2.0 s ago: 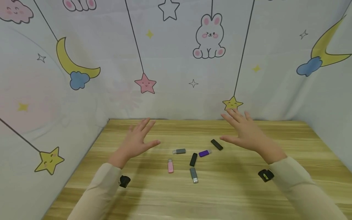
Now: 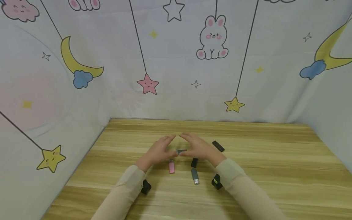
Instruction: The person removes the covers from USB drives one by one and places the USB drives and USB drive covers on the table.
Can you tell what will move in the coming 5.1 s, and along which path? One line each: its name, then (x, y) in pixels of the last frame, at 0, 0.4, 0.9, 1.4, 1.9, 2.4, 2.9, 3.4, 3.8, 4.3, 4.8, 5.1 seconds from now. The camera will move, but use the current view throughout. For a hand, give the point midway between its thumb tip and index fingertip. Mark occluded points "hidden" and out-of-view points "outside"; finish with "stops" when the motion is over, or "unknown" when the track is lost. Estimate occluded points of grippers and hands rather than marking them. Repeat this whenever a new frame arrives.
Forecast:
gray USB drive: (181, 151) (181, 151) (181, 151) (181, 151) (181, 151) (181, 151) (181, 152) (181, 151) (181, 150) (181, 150) (183, 158) (186, 165)
clear USB cap: (176, 152) (176, 152) (176, 152) (176, 152) (176, 152) (176, 152) (176, 152) (176, 152) (176, 151) (175, 150) (178, 159) (181, 165)
left hand: (174, 143) (175, 147) (175, 149) (175, 149) (174, 151) (175, 154) (175, 153) (175, 153) (175, 153) (174, 151) (177, 159) (179, 166)
right hand: (177, 143) (177, 145) (177, 146) (177, 148) (176, 150) (176, 152) (176, 152) (177, 152) (176, 152) (176, 151) (178, 159) (181, 166)

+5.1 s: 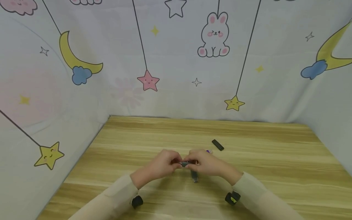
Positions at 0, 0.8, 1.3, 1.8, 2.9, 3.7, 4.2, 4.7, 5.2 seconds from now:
gray USB drive: (186, 164) (193, 182) (193, 183) (193, 180) (188, 145) (179, 133) (177, 129) (176, 130) (178, 134)
clear USB cap: (181, 163) (185, 182) (185, 183) (182, 179) (171, 150) (166, 138) (167, 134) (168, 133) (170, 135)
left hand: (179, 165) (184, 184) (184, 184) (181, 180) (169, 151) (165, 138) (166, 133) stops
right hand: (180, 165) (185, 185) (185, 185) (186, 181) (184, 146) (176, 134) (173, 128) (172, 129) (174, 133)

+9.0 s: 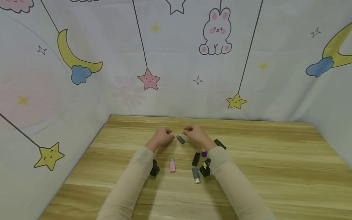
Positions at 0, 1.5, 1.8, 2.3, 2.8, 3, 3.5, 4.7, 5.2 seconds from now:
left hand: (170, 133) (201, 126) (205, 126) (209, 129) (211, 130) (213, 131) (215, 132) (212, 139) (214, 142)
right hand: (180, 129) (210, 123) (214, 125) (218, 129) (220, 133) (219, 134) (218, 136) (215, 143) (216, 145)

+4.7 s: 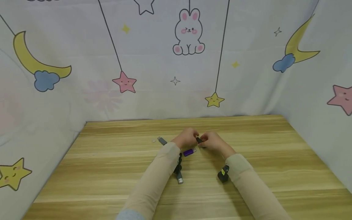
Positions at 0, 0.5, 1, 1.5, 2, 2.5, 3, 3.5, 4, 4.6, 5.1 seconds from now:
black USB drive: (201, 142) (202, 143) (201, 143) (201, 143) (200, 142) (196, 139) (193, 144) (191, 155) (190, 164) (190, 171) (189, 173)
black USB cap: (197, 139) (198, 140) (198, 140) (198, 140) (197, 139) (192, 137) (187, 143) (183, 154) (182, 164) (181, 171) (181, 173)
left hand: (193, 138) (194, 141) (194, 142) (195, 141) (193, 142) (189, 139) (186, 146) (184, 157) (182, 166) (182, 174) (181, 176)
right hand: (196, 142) (197, 143) (196, 144) (196, 143) (195, 143) (192, 139) (188, 146) (185, 156) (182, 164) (182, 173) (181, 175)

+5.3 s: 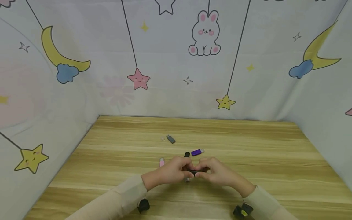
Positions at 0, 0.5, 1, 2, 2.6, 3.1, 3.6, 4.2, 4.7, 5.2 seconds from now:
black USB drive: (199, 171) (199, 172) (199, 172) (199, 172) (201, 169) (201, 165) (201, 155) (197, 140) (195, 130) (195, 127)
black USB cap: (190, 171) (190, 172) (190, 172) (190, 172) (188, 169) (187, 164) (184, 157) (181, 142) (181, 132) (181, 128)
left hand: (190, 174) (190, 174) (190, 174) (189, 175) (189, 171) (187, 165) (185, 159) (181, 143) (181, 134) (180, 129)
right hand: (190, 173) (190, 174) (190, 174) (190, 173) (191, 169) (193, 165) (195, 155) (193, 140) (191, 131) (191, 126)

